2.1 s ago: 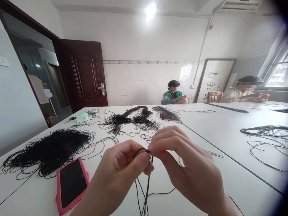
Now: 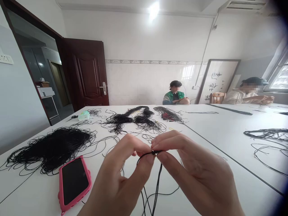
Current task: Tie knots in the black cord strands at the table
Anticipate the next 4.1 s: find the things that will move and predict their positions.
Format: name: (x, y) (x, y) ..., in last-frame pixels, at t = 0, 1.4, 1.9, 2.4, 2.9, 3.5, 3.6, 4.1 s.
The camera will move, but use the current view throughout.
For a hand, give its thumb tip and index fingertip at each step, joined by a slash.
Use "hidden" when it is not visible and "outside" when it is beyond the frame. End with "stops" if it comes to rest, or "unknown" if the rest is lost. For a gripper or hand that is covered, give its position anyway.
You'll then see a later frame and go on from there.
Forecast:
black cord strand: (154, 153) (150, 146) (148, 146) (149, 152) (157, 156) (153, 155) stops
left hand: (147, 151)/(151, 162) (147, 147)/(150, 157) (144, 145)/(144, 157) (146, 149)/(147, 165) (141, 154)/(153, 154) (148, 152)/(143, 162) (148, 153)/(144, 166) (150, 154)/(146, 169)
right hand: (159, 151)/(155, 152) (145, 155)/(153, 176) (147, 159)/(148, 178) (140, 175)/(147, 195) (164, 156)/(158, 153) (161, 153)/(158, 158) (162, 152)/(159, 157) (159, 155)/(157, 157)

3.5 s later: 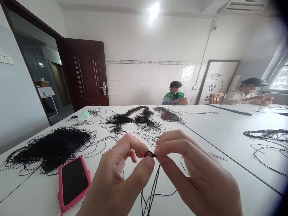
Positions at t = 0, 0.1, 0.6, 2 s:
black cord strand: (153, 155) (153, 155) (154, 157) (152, 148)
left hand: (148, 152)/(143, 162) (149, 153)/(144, 166) (150, 154)/(146, 169) (150, 147)/(150, 157)
right hand: (161, 153)/(158, 158) (162, 152)/(159, 157) (159, 155)/(157, 157) (153, 162)/(162, 187)

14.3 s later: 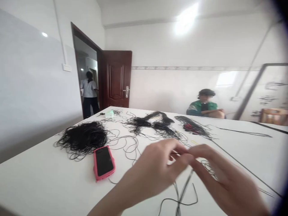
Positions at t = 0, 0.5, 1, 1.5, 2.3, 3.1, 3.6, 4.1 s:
black cord strand: (188, 179) (174, 151) (179, 155) (177, 144) (176, 148) (173, 147) (169, 138) (167, 139)
left hand: (195, 156)/(192, 159) (178, 150)/(171, 155) (178, 155)/(176, 163) (170, 149)/(181, 150) (173, 139)/(173, 150) (176, 148)/(173, 153) (171, 138)/(170, 146) (169, 140)/(167, 149)
right hand: (189, 163)/(185, 160) (179, 151)/(180, 154) (183, 155)/(181, 156) (178, 142)/(179, 152) (179, 146)/(178, 148) (178, 145)/(176, 146) (166, 146)/(170, 157) (166, 151)/(174, 163)

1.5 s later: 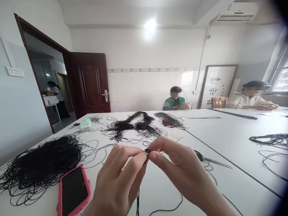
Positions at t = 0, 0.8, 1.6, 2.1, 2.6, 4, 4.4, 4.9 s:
black cord strand: (147, 152) (146, 157) (144, 156) (140, 144) (137, 147) hidden hidden outside
left hand: (140, 161)/(151, 161) (141, 147)/(144, 161) (147, 157)/(145, 164) (140, 146)/(142, 155) (138, 149)/(138, 160) unknown
right hand: (148, 149)/(150, 161) (150, 154)/(147, 158) (148, 152)/(147, 155) (138, 156)/(143, 169) (137, 163)/(146, 180) (152, 132)/(155, 149) (189, 77)/(194, 86) (206, 45)/(206, 51)

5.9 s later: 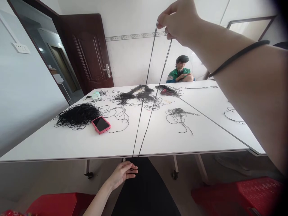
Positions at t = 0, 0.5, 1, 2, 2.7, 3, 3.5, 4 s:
black cord strand: (143, 103) (138, 121) (137, 126) (140, 125) (141, 124) (140, 125) (141, 127) (141, 125)
black-handled scissors: (185, 112) (185, 112) (185, 112) (180, 110) (183, 112) (182, 99) (174, 93) (149, 108)
left hand: (133, 162)/(134, 167) (124, 138)/(128, 145) (139, 117)/(138, 123) (137, 112)/(136, 118) (138, 116)/(139, 120) (138, 115)/(139, 120) (138, 116)/(138, 121) (137, 114)/(138, 117)
right hand: (162, 21)/(161, 26) (136, 105)/(133, 106) (140, 115)/(137, 118) (177, 106)/(179, 106) (173, 106)/(175, 107) (179, 97)/(182, 98) (181, 89)/(179, 90) (158, 103)/(155, 105)

